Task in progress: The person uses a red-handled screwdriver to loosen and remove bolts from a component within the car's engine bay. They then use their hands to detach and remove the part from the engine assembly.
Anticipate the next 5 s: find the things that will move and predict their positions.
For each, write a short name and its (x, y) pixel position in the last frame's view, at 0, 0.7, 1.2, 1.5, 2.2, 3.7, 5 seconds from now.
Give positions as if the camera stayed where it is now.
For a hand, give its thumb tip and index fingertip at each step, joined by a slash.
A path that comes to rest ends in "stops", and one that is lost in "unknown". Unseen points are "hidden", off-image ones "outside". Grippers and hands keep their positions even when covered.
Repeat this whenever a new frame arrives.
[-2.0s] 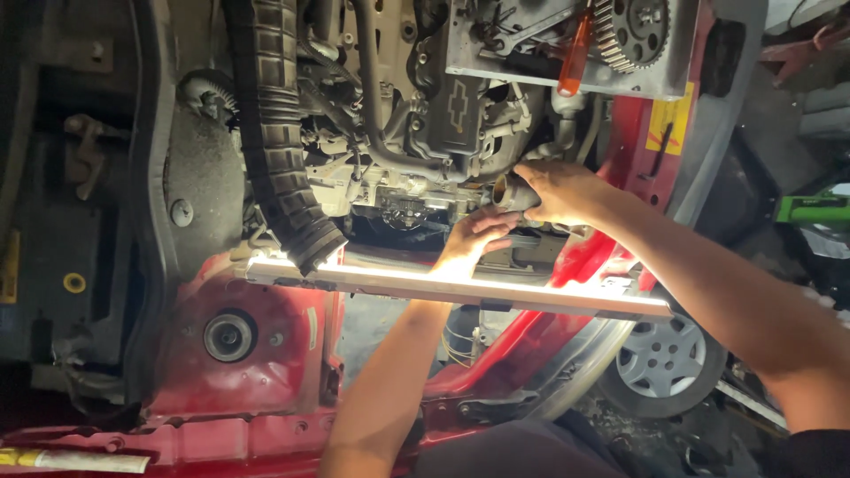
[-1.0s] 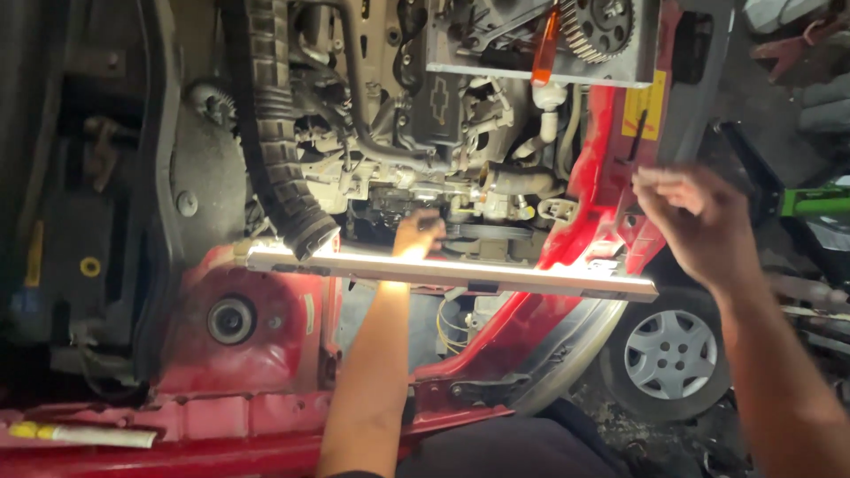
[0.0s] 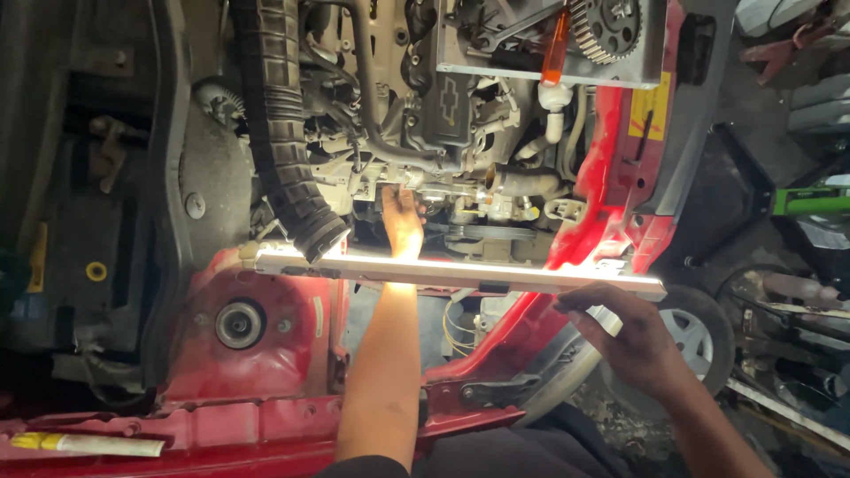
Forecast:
left hand: (402, 185)/(407, 187) (397, 182)/(409, 191) (400, 177)/(416, 190) (401, 177)/(414, 192) (399, 180)/(416, 191) (436, 192)/(436, 199) (426, 186)/(422, 191)
right hand: (567, 319)/(560, 306) (463, 352)/(448, 332) (432, 247)/(429, 247) (461, 208)/(445, 206) (457, 188)/(444, 198) (459, 194)/(454, 198) (457, 194)/(452, 194)

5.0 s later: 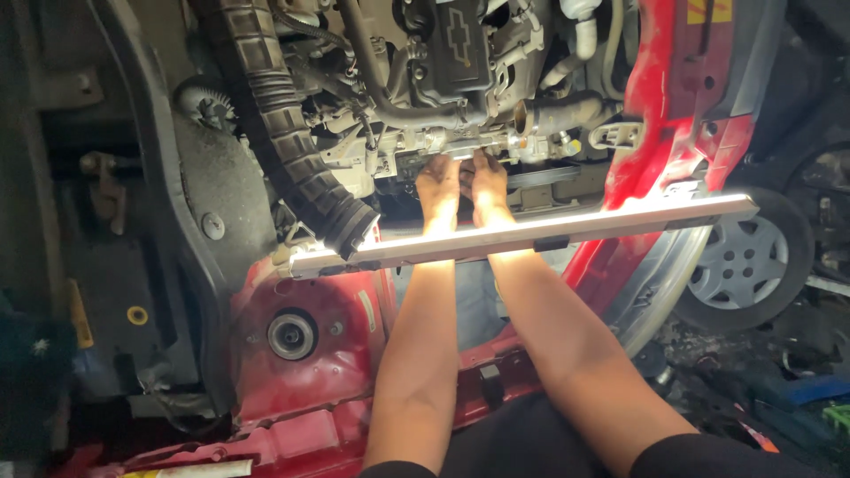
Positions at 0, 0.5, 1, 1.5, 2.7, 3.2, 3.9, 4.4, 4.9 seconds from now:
small steel wrench: hidden hidden hidden hidden outside (540, 84) (550, 318) (489, 215) (463, 172)
left hand: (441, 153)/(437, 160) (414, 154)/(430, 162) (407, 156)/(433, 161) (403, 154)/(429, 160) (413, 150)/(422, 156) (417, 147)/(423, 148) (460, 165)/(463, 168) (473, 179)/(472, 204) (449, 185)/(451, 174)
right hand: (476, 153)/(470, 154) (471, 153)/(480, 152) (470, 147)/(480, 149) (466, 144)/(477, 148) (542, 271)/(515, 262) unknown

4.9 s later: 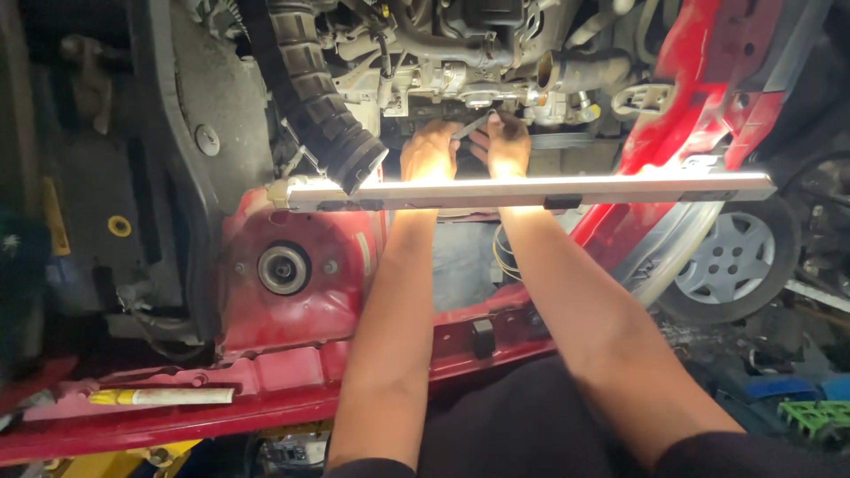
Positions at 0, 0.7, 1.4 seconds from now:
left hand: (455, 138)/(458, 127) (442, 121)/(457, 125) (447, 125)/(449, 133)
right hand: (491, 115)/(500, 112) (494, 107)/(488, 110) (477, 111)/(481, 111)

